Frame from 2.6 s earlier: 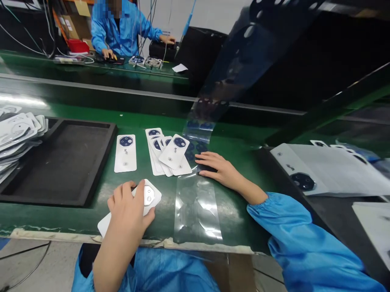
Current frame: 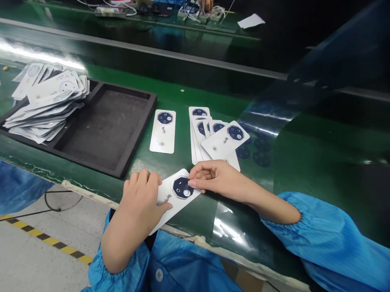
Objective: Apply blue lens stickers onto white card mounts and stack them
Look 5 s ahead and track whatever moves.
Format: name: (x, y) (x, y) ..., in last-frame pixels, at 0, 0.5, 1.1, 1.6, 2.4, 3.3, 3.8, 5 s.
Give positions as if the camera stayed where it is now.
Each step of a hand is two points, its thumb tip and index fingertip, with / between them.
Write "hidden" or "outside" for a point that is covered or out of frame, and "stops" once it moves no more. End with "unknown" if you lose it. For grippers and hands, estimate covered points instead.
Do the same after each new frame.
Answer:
white card mount: (170, 200) (170, 199) (169, 199) (189, 175) (228, 144) stops
white card mount: hidden hidden hidden (179, 206) (166, 196) (163, 194) (164, 197) (160, 200)
round blue lens sticker: (183, 187) (183, 187) (182, 187) (206, 161) (231, 129) stops
clear film strip of blue stickers: (274, 109) (274, 109) (274, 109) (274, 109) (334, 86) (365, 58) (370, 64) (295, 105)
left hand: (162, 204)/(158, 188) (163, 204)/(158, 188) (162, 202)/(157, 187) (166, 193)/(161, 183) (174, 200)/(171, 167) (169, 200)/(169, 174) (170, 207)/(168, 183) unknown
right hand: (186, 188)/(190, 182) (186, 189)/(190, 183) (187, 182)/(192, 181) (216, 156)/(219, 145) (282, 155)/(263, 147) (272, 157)/(266, 141) (276, 159)/(264, 152) outside/(321, 131)

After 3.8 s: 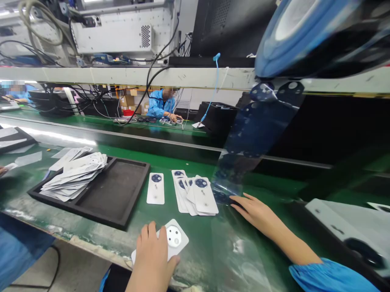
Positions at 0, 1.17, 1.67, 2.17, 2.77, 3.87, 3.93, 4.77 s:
round blue lens sticker: hidden hidden (182, 209) (182, 220) (175, 231) (176, 230) (176, 230) (175, 236)
clear film strip of blue stickers: (244, 154) (232, 169) stops
right hand: (234, 204)/(228, 200) (271, 192)/(240, 184) (229, 201)/(190, 211) (189, 213)/(191, 217) (177, 226)/(180, 226) (176, 225)/(181, 227) (176, 225)/(181, 227) (178, 233)/(181, 235)

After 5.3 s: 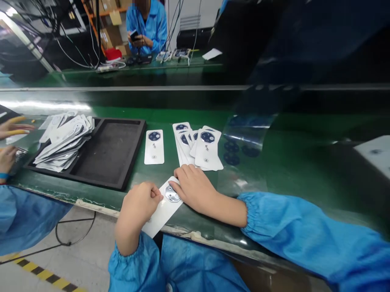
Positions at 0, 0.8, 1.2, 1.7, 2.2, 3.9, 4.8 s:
white card mount: (163, 206) (177, 199) (204, 156) hidden hidden hidden hidden
round blue lens sticker: (173, 193) (179, 180) (197, 147) hidden hidden hidden hidden
stack of white cards with blue stickers: (193, 147) (195, 149) (197, 145) (195, 149) (202, 145) (197, 164) (207, 174)
left hand: (157, 195)/(159, 199) (179, 204)/(154, 193) (213, 160)/(185, 146) (205, 163)/(188, 144) (207, 157)/(190, 139) (197, 149)/(173, 141) (212, 163)/(187, 143)
right hand: (172, 182)/(178, 180) (204, 131)/(206, 119) (201, 134)/(202, 128) (173, 126)/(176, 126) (180, 124)/(189, 126) unknown

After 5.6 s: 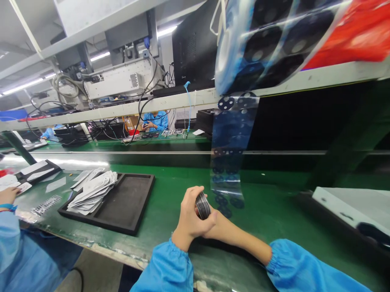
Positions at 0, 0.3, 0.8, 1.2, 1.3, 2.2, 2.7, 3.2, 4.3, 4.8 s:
stack of white cards with blue stickers: (202, 208) (204, 209) (210, 200) (206, 204) (205, 204) (207, 204) (200, 203) (203, 202) (197, 198) (201, 198)
left hand: (214, 214)/(205, 189) (214, 215)/(206, 191) (222, 217)/(195, 181) (221, 222)/(209, 196) (221, 222)/(209, 197) (209, 209)/(198, 187) (202, 203)/(184, 185) (187, 191)/(181, 186) (188, 190)/(177, 188) (212, 197)/(191, 181)

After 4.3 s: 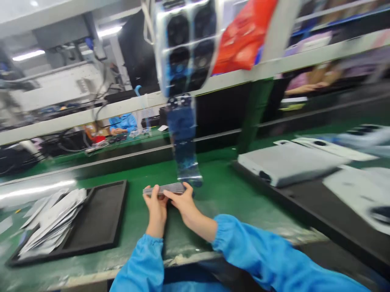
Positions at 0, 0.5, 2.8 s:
left hand: (156, 187)/(148, 188) (175, 186)/(159, 178) (64, 218)/(61, 218)
right hand: (164, 192)/(179, 181) (187, 200)/(176, 183) unknown

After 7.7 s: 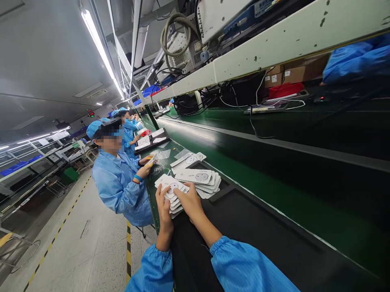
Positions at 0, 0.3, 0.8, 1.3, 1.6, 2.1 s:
left hand: (167, 199)/(169, 189) (157, 197)/(159, 184) (144, 200)/(149, 187) (142, 200)/(151, 186) (151, 197)/(156, 186) (158, 193)/(159, 186)

